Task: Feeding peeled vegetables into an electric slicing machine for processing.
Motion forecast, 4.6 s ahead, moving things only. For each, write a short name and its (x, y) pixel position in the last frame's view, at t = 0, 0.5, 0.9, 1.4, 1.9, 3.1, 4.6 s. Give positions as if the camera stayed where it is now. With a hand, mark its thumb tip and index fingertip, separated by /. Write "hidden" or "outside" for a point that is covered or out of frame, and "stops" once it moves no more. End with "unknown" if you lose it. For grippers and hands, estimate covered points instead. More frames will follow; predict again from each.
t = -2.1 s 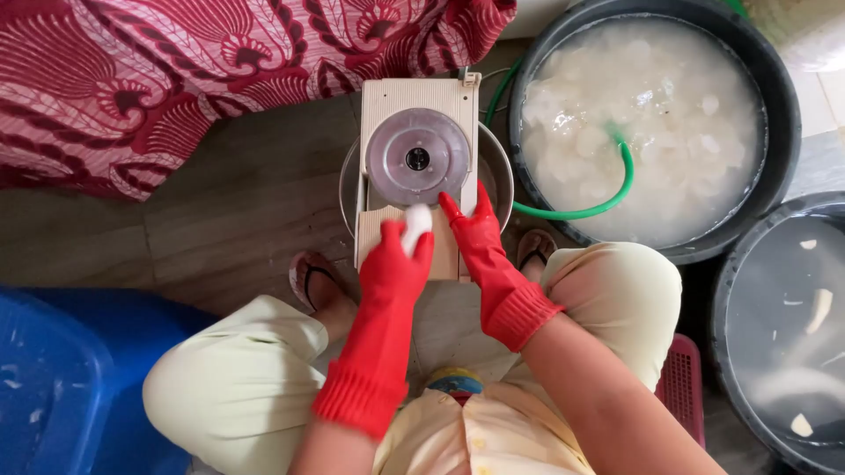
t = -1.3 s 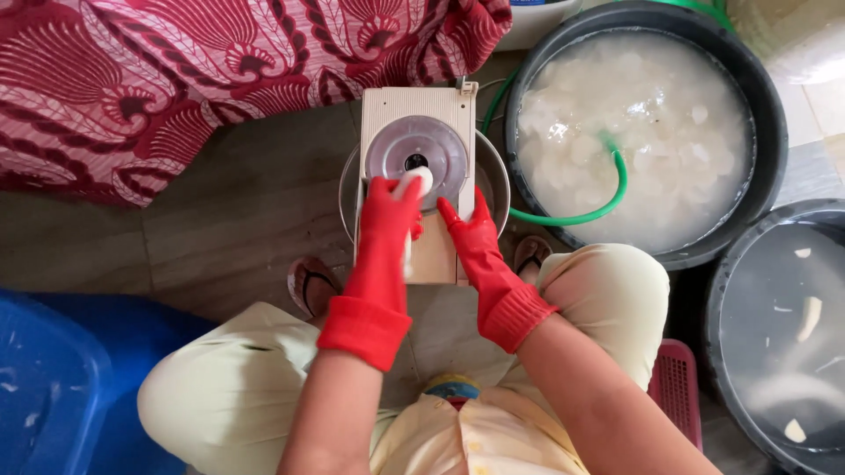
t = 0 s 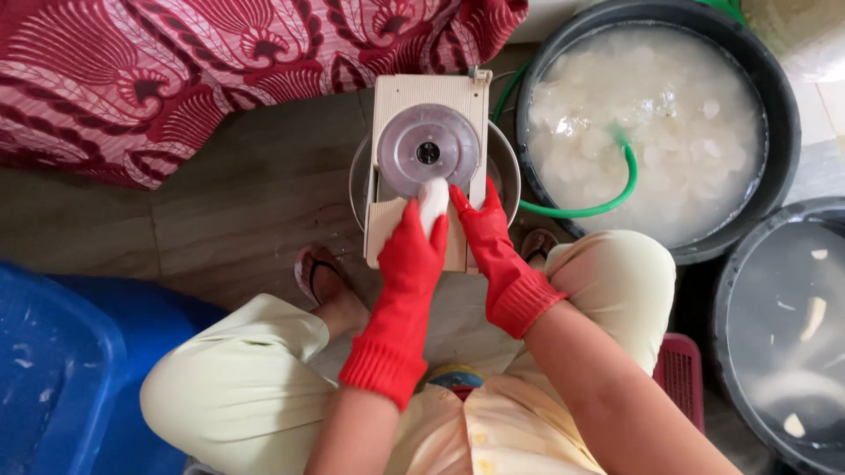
peeled white curved root vegetable: (432, 205) (426, 214) (421, 234) (419, 229) (424, 217) (428, 182) (403, 232)
left hand: (447, 217)/(416, 200) (437, 229)/(409, 211) (429, 253)/(402, 234) (430, 248)/(400, 229) (435, 231)/(407, 215) (449, 193)/(418, 173) (390, 210)/(399, 212)
right hand: (445, 184)/(481, 177) (441, 187)/(484, 176) (440, 185)/(484, 174) (439, 186)/(483, 175) (439, 186)/(482, 175) (444, 186)/(480, 175) (423, 284)/(413, 246)

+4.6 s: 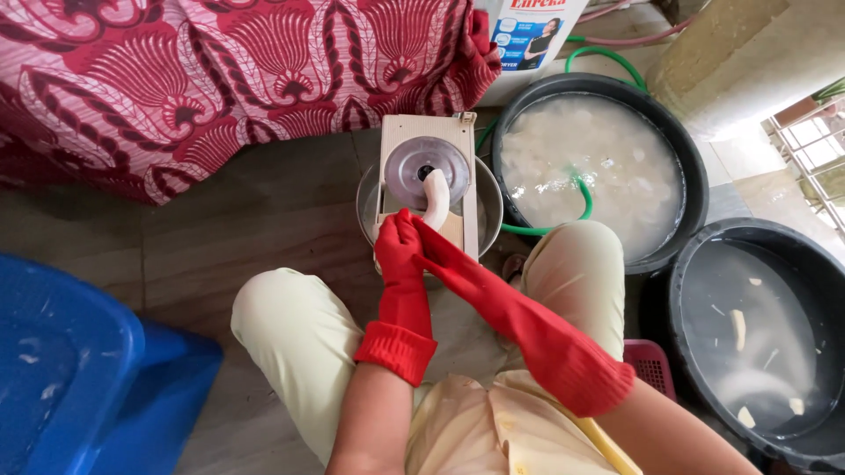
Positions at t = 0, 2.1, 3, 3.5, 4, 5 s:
left hand: (403, 211)/(407, 217) (436, 226)/(435, 227) (437, 231)/(442, 232) (432, 227)/(440, 226) (435, 211)/(436, 206) (535, 279)/(529, 291)

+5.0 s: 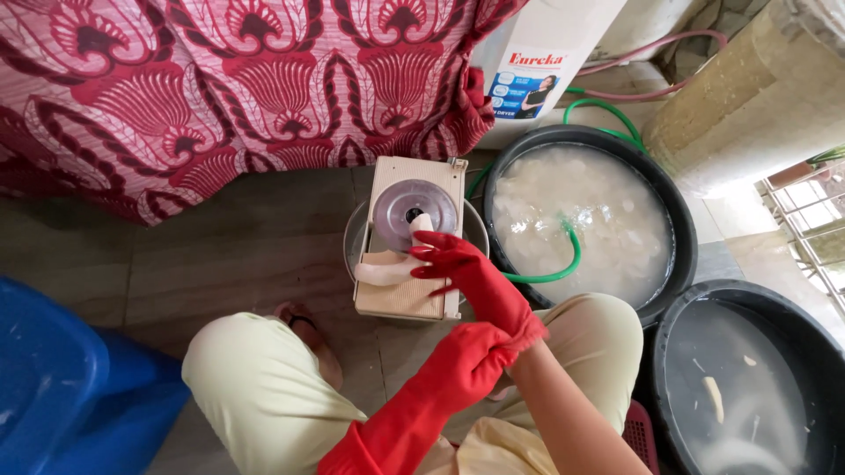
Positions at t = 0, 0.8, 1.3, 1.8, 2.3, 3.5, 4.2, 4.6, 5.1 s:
peeled white curved root vegetable: (405, 267) (405, 267) (405, 267) (405, 267) (412, 231) (426, 227) (424, 239) (425, 219) (425, 223)
left hand: (511, 345)/(506, 356) (511, 343)/(511, 356) (517, 316)/(534, 318) (497, 351)/(496, 349) (416, 278)/(402, 255) (427, 260)/(407, 234) (426, 272)/(402, 246) (429, 253)/(406, 232) (429, 255)/(403, 236)
right hand: (424, 255)/(416, 233) (431, 218)/(445, 198) (425, 250)/(453, 202) (492, 215)/(493, 210) (433, 238)/(464, 239) (428, 231)/(458, 234) stops

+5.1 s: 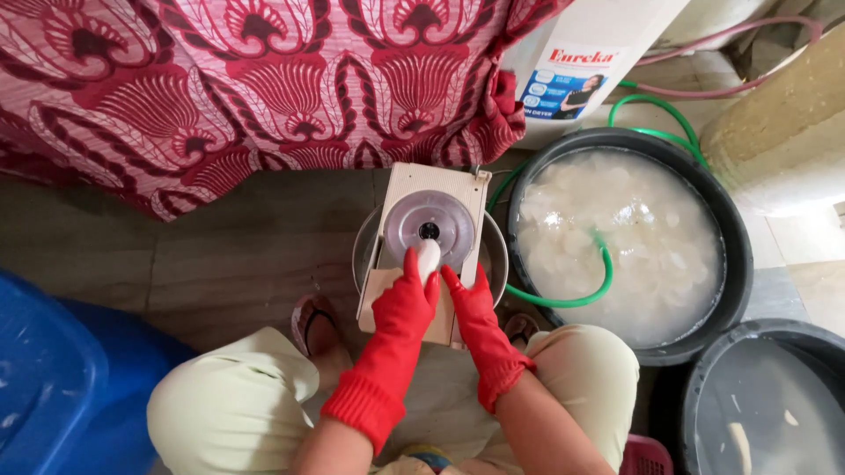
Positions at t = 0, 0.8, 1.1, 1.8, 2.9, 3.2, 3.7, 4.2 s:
peeled white curved root vegetable: (428, 260) (415, 303) (427, 263) (417, 298) (421, 292) (434, 258) (427, 273) (423, 279)
left hand: (437, 282)/(411, 256) (424, 319)/(397, 290) (437, 283)/(412, 258) (428, 314)/(403, 287) (431, 311)/(406, 285) (442, 280)/(416, 256) (436, 287)/(410, 263) (434, 293)/(405, 269)

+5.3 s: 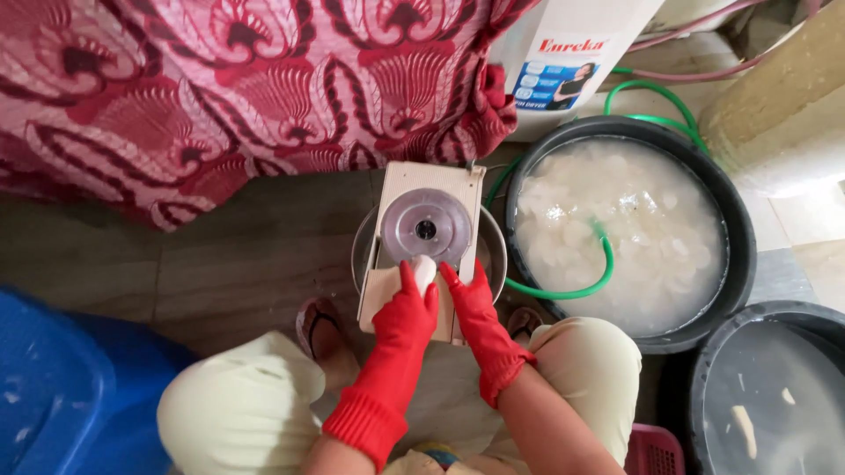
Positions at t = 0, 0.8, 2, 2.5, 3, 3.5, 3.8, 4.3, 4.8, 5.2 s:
peeled white curved root vegetable: (424, 273) (425, 274) (416, 292) (417, 290) (419, 284) (421, 276) (427, 257) (423, 270) (421, 274) (417, 289)
left hand: (436, 284)/(406, 261) (435, 287)/(406, 263) (427, 303)/(398, 279) (428, 301)/(399, 278) (430, 294)/(400, 270) (432, 288)/(402, 265) (437, 268)/(406, 248) (435, 280)/(403, 258) (432, 287)/(401, 266) (429, 299)/(399, 276)

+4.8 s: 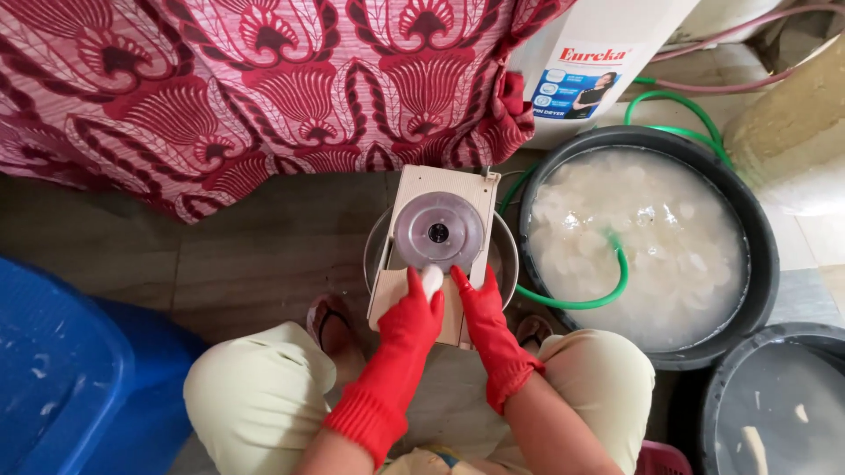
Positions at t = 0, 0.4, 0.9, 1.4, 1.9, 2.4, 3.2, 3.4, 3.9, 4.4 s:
peeled white curved root vegetable: (432, 281) (427, 295) (432, 285) (436, 274) (440, 264) (442, 266) (430, 294) (445, 259) (445, 261) (437, 276)
left hand: (442, 295)/(412, 272) (438, 306)/(409, 282) (442, 297)/(413, 273) (446, 288)/(415, 265) (450, 280)/(418, 256) (451, 279)/(420, 256) (440, 304)/(410, 281) (455, 275)/(422, 252) (452, 277)/(420, 254) (447, 282)/(416, 259)

